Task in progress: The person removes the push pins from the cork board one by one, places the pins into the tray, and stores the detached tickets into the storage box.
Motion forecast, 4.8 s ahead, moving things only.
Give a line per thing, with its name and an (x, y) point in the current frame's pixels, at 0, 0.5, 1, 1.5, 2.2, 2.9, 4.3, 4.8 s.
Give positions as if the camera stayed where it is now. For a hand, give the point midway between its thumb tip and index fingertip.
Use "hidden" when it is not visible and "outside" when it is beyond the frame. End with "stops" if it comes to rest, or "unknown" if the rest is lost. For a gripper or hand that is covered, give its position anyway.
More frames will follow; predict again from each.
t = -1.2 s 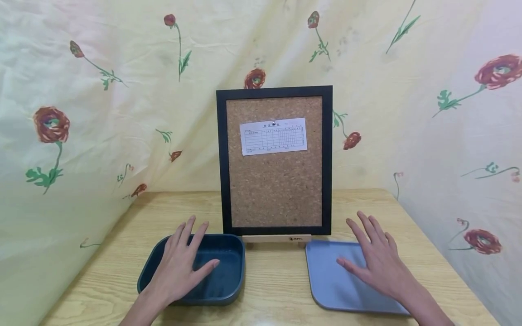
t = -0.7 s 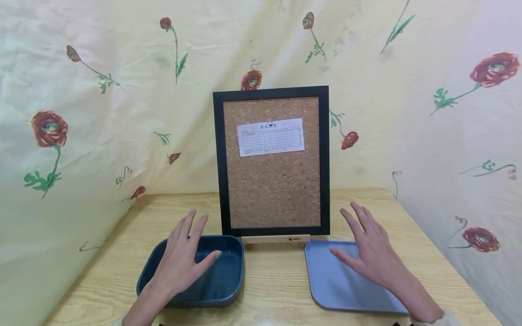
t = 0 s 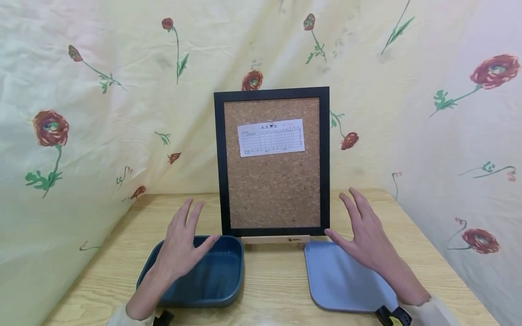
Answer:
left hand: (219, 218) (221, 209) (220, 200) (223, 193) (226, 186) (228, 177) (235, 164) (236, 160)
right hand: (341, 212) (339, 205) (337, 197) (332, 189) (328, 184) (325, 176) (322, 169) (320, 167)

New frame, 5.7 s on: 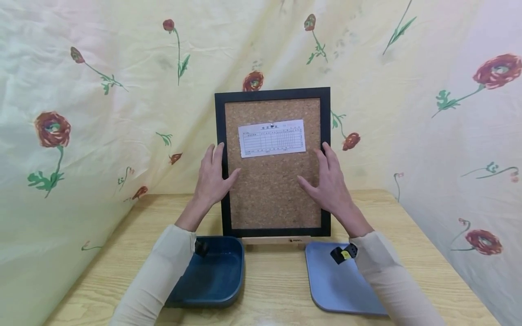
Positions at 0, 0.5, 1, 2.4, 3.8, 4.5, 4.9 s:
right hand: (315, 164) (312, 160) (308, 156) (292, 147) (282, 134) (281, 130) (281, 129)

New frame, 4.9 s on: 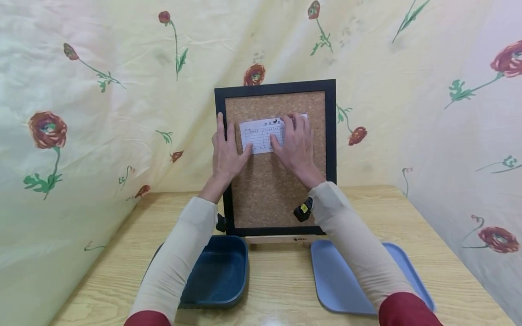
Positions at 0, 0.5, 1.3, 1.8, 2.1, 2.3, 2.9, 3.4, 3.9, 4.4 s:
left hand: (250, 132) (251, 132) (252, 132) (254, 133) (254, 133) (255, 133) (257, 135) (261, 134) stops

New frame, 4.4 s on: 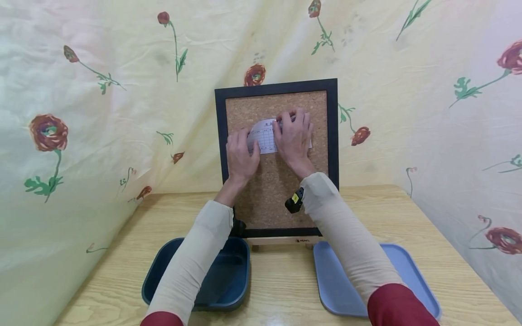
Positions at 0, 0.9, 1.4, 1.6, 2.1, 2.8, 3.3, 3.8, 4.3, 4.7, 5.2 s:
white paper ticket: (273, 135) (273, 135) (274, 136) (275, 136) (275, 136) (276, 137) (274, 138) (271, 140) (268, 142) (267, 146) (266, 148)
small dark push pin: (277, 120) (276, 122) (275, 123) (275, 123) (277, 124) (281, 126) (283, 129) (284, 131) (285, 136) (285, 140) (284, 143)
left hand: (263, 134) (258, 136) (259, 136) (258, 136) (258, 136) (258, 137) (255, 140) (253, 144) (250, 148) (249, 151) (249, 153)
right hand: (285, 118) (285, 120) (285, 122) (285, 123) (286, 123) (291, 125) (293, 128) (295, 131) (295, 135) (295, 139) (294, 143)

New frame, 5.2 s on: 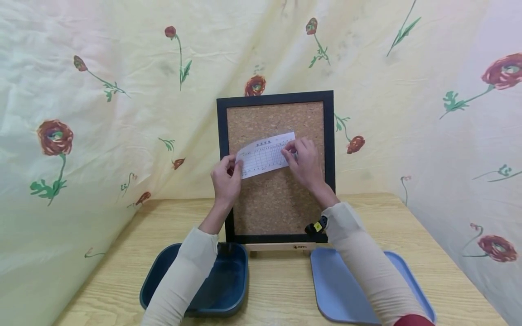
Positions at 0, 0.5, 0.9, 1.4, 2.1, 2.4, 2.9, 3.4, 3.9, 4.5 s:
white paper ticket: (266, 155) (266, 159) (265, 161) (265, 164) (265, 170) (264, 173) (263, 179) (260, 184) (257, 190) (253, 193)
small dark push pin: (283, 149) (281, 154) (280, 156) (281, 160) (280, 166) (280, 170) (281, 176) (284, 183) (289, 189) (296, 193)
left hand: (249, 159) (249, 163) (248, 165) (248, 168) (247, 174) (247, 177) (245, 181) (242, 186) (238, 192) (233, 195)
right hand: (293, 149) (291, 154) (290, 156) (290, 159) (290, 166) (290, 170) (291, 176) (294, 183) (299, 189) (306, 193)

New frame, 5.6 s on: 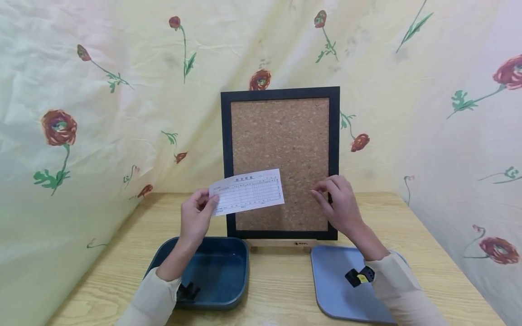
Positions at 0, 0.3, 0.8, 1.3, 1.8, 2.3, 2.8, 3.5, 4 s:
white paper ticket: (246, 192) (241, 194) (229, 199) (221, 207) (217, 214) (213, 219) (210, 230) (204, 236) (200, 245)
small dark push pin: (312, 190) (317, 192) (329, 200) (336, 212) (342, 224) (349, 235) (352, 244) (353, 252) (356, 255)
left hand: (225, 193) (219, 196) (208, 202) (198, 208) (194, 213) (191, 218) (188, 227) (183, 234) (181, 241)
right hand: (322, 192) (329, 194) (338, 203) (346, 214) (353, 226) (359, 237) (361, 246) (363, 255) (366, 258)

